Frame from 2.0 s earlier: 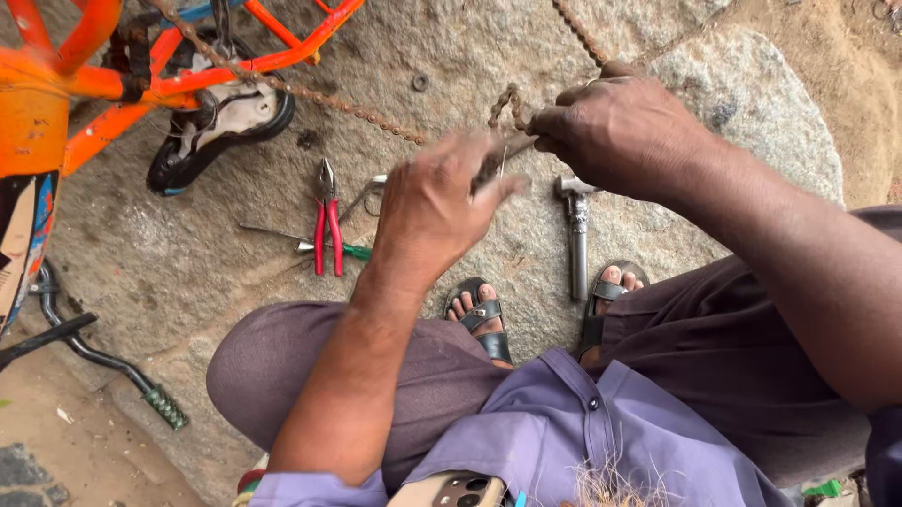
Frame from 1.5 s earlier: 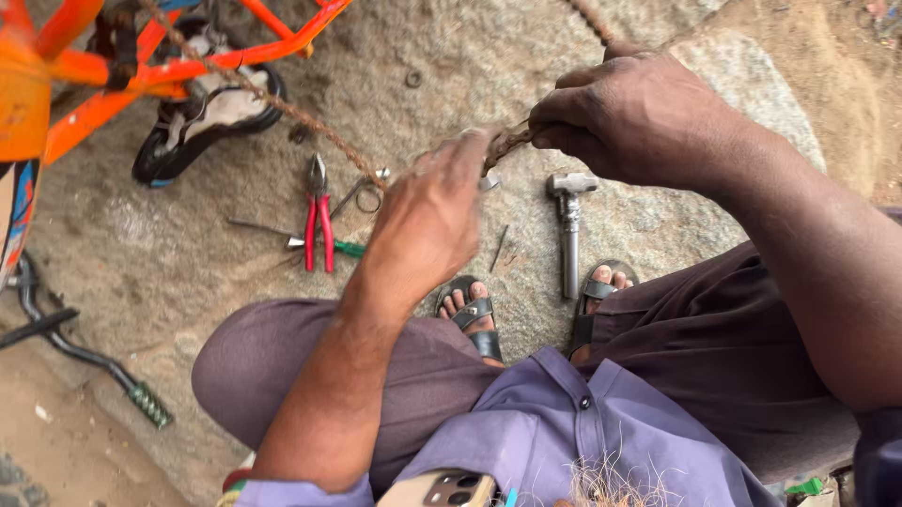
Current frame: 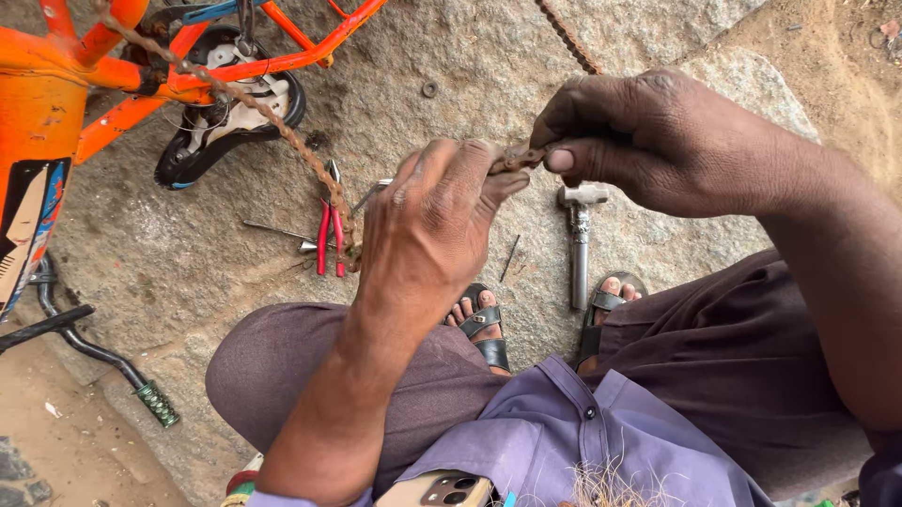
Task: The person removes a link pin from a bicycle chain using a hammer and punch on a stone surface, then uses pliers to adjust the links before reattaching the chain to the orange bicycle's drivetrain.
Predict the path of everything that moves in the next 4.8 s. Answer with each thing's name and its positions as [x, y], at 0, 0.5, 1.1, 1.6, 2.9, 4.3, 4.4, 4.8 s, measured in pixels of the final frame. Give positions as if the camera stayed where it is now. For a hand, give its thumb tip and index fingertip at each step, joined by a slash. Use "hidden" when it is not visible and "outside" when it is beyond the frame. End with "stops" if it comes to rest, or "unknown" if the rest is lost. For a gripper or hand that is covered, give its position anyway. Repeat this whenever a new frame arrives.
rusty bicycle chain: [335, 190] [330, 182] [332, 150] [356, 184] [431, 173] [369, 173] [369, 171] [383, 169]
left hand: [501, 184]/[489, 155] [481, 155]/[459, 138] [511, 129]/[513, 111] [526, 145]/[501, 118] [381, 153]/[346, 157] [473, 138]/[468, 143] stops
right hand: [560, 166]/[542, 140] [534, 151]/[527, 127] [506, 146]/[499, 125] [516, 120]/[514, 105] [537, 197]/[543, 191] [505, 147]/[504, 137] [506, 144]/[505, 135] [577, 147]/[596, 146]

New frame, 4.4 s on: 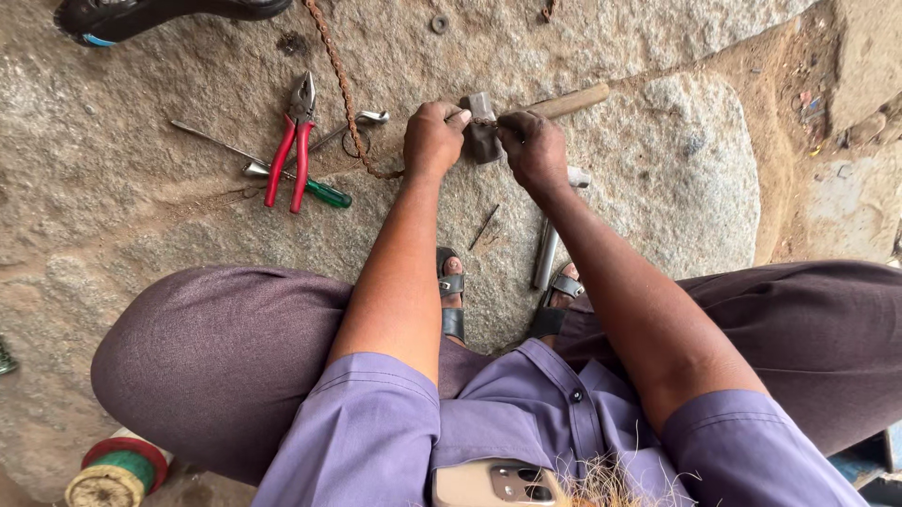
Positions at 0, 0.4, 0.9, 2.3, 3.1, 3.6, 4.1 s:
rusty bicycle chain: [347, 110] [359, 113] [363, 110] [363, 116] stops
small steel ball-peen hammer: [547, 239] [547, 239] [567, 162] [513, 121] [587, 151] [603, 176] [603, 176]
thin metal punch: [483, 227] [483, 227] [483, 227] [483, 227] [483, 227] [483, 227] [488, 137]
left hand: [468, 114]/[460, 118] [471, 116]/[462, 116] [479, 117]/[464, 120] [465, 122]/[461, 116] [468, 119]/[455, 114] [467, 108]/[455, 108] [468, 115]/[451, 90]
right hand: [503, 130]/[502, 121] [558, 156]/[571, 161] [553, 166]/[580, 150] [505, 145]/[513, 124] [567, 169]/[580, 154] [501, 173]/[510, 170] [516, 114]/[514, 124]

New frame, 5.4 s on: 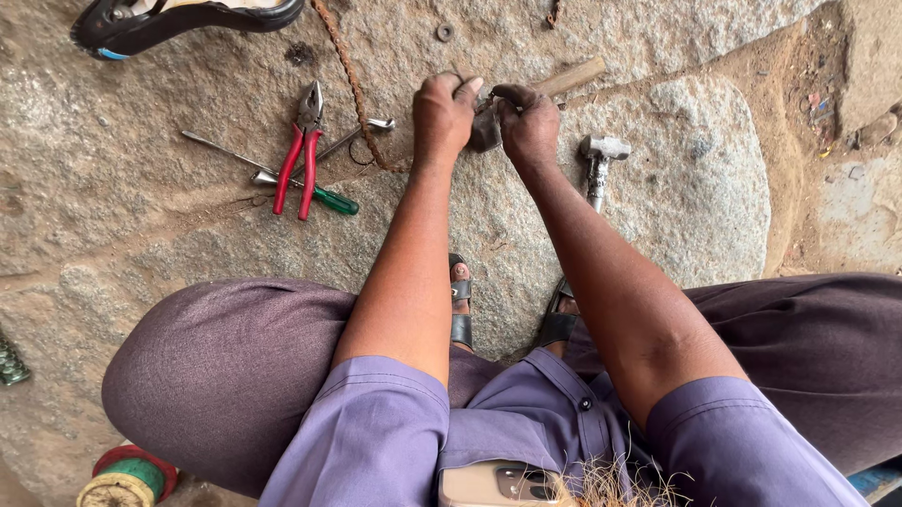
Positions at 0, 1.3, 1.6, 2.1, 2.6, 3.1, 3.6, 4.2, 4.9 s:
small steel ball-peen hammer: [598, 180] [596, 168] [569, 147] [525, 91] [514, 90] [528, 108] [541, 105] [592, 71] [642, 68]
left hand: [472, 87]/[471, 83] [469, 103]/[472, 102] [471, 100]/[475, 85] [473, 102]/[476, 80] [470, 101]/[477, 91] [469, 102]/[473, 101] [480, 102]/[481, 99] [463, 107]/[469, 92] [455, 107]/[462, 94]
right hand: [503, 104]/[497, 90] [580, 179]/[621, 143] [557, 119]/[575, 111] [503, 95]/[525, 55] [501, 100]/[515, 71] [508, 113]/[528, 89] [508, 113]/[522, 86] [533, 86]/[540, 63] [541, 80]/[547, 66]

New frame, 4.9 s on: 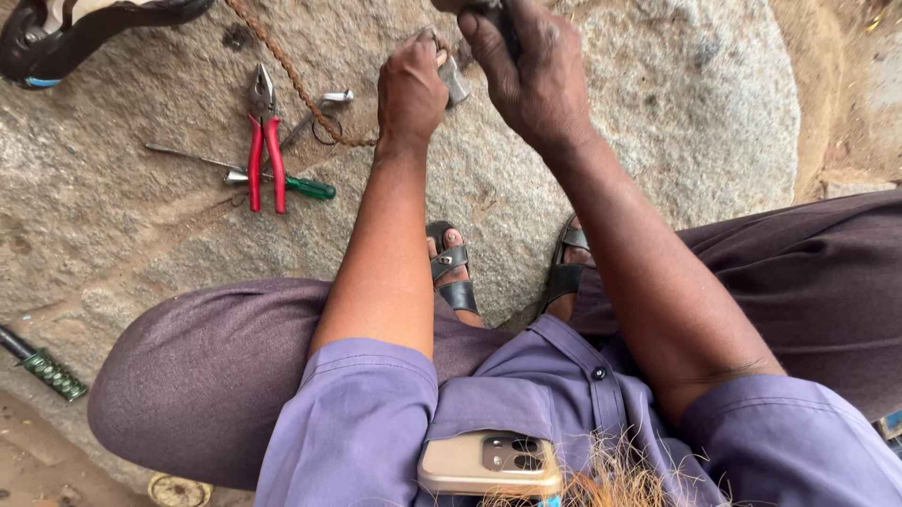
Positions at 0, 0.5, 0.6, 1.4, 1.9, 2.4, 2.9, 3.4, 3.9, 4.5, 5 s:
rusty bicycle chain: [300, 87] [296, 88] [298, 75] [366, 125] [358, 44] [291, 48] [271, 40] [270, 40] [266, 51] [325, 33] [340, 40]
small steel ball-peen hammer: [500, 21] [493, 22] [493, 16] [555, 187] [531, 143] stops
thin metal punch: hidden hidden hidden hidden hidden hidden [445, 52] [442, 41] [466, 94] [490, 147] [490, 147]
red-handled pliers: [264, 134] [264, 134] [264, 134] [264, 134] [286, 133] [450, 248] [517, 172] [505, 154] [518, 143] [545, 154] [536, 115]
left hand: [420, 62]/[424, 44] [431, 55]/[433, 36] [429, 53]/[437, 53] [440, 21]/outside outside outside [419, 6]/outside outside [377, 2]/outside [455, 19]/[462, 30] [492, 30]/[487, 35]
right hand: [470, 24]/[476, 3] [464, 28]/[477, 16] [464, 32]/[479, 4] [491, 133]/[506, 103] [289, 163]/[312, 162] [427, 240]/[423, 228] [510, 201]/[502, 184] [508, 174]/[494, 163] [533, 175]/[554, 173] [519, 176]/[526, 182] [518, 140]/[517, 139]

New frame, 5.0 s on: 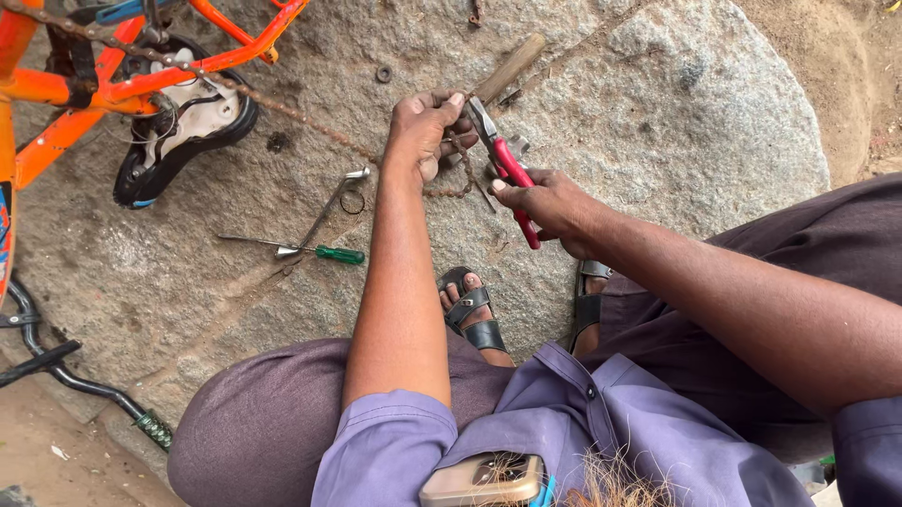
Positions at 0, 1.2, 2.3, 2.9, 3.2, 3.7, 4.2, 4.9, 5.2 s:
rusty bicycle chain: [338, 138] [272, 190] [263, 194] [263, 174] [274, 178] [294, 207] [259, 250] outside outside
red-handled pliers: [505, 163] [460, 176] [457, 185] [443, 138] [429, 90] [439, 91] outside [549, 118] [601, 102]
left hand: [461, 98]/[461, 101] [410, 178]/[412, 188] [394, 166]/[382, 152] [351, 142]/[380, 148] [362, 125]/[391, 141] [380, 134]/[410, 153] [370, 158]/[388, 167] [174, 107]/[150, 102] [172, 106]/[134, 90]
right hand: [496, 188]/[506, 183] [466, 231]/[481, 220] [481, 249]/[458, 231] [476, 220]/[455, 158] [474, 174]/[460, 77] [471, 179]/[457, 84] [581, 43]/[594, 15] [521, 91]/[516, 109] [529, 96]/[536, 104]

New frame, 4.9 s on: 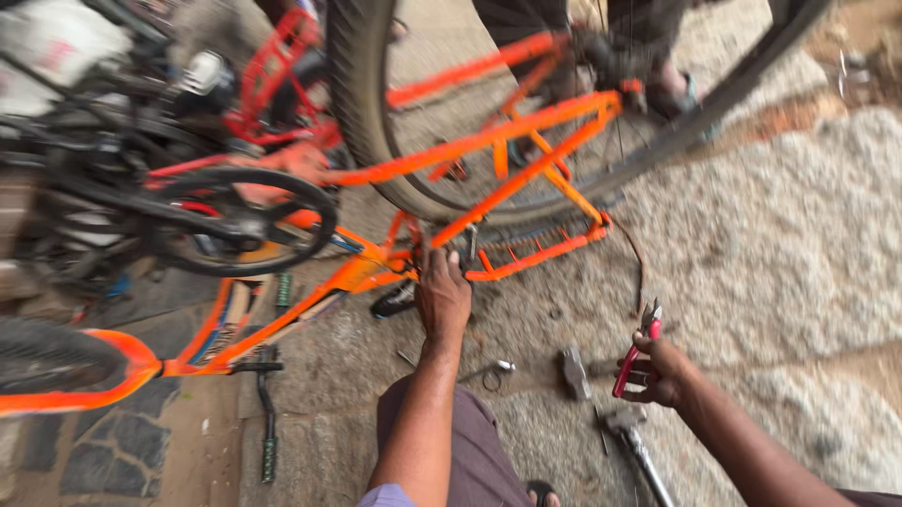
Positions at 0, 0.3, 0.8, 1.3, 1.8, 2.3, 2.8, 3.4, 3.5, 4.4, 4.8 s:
rusty bicycle chain: [637, 261] [633, 262] [486, 319] [475, 320] [403, 250] [482, 319] [646, 245] [594, 256] [595, 263] [626, 219] [234, 253]
red-handled pliers: [638, 346] [677, 354] [656, 328] [660, 329] [693, 335] [674, 338] stops
left hand: [453, 261]/[443, 256] [447, 260]/[436, 248] [448, 280]/[439, 259] [440, 283]/[430, 266] [450, 279]/[447, 274] [450, 273]/[439, 269] [375, 262]/[387, 247] [489, 339]/[498, 337] [438, 324]/[446, 324] [502, 386]/[493, 384] [133, 293]/[147, 276]
right hand: [639, 339]/[632, 351] [643, 345]/[648, 354] [623, 296]/[619, 306] [651, 296]/[655, 304] [659, 309]/[671, 307] [633, 287]/[644, 285] [797, 275]/[791, 251] [741, 315]/[737, 300] [745, 314]/[742, 300] [802, 272]/[791, 259] outside

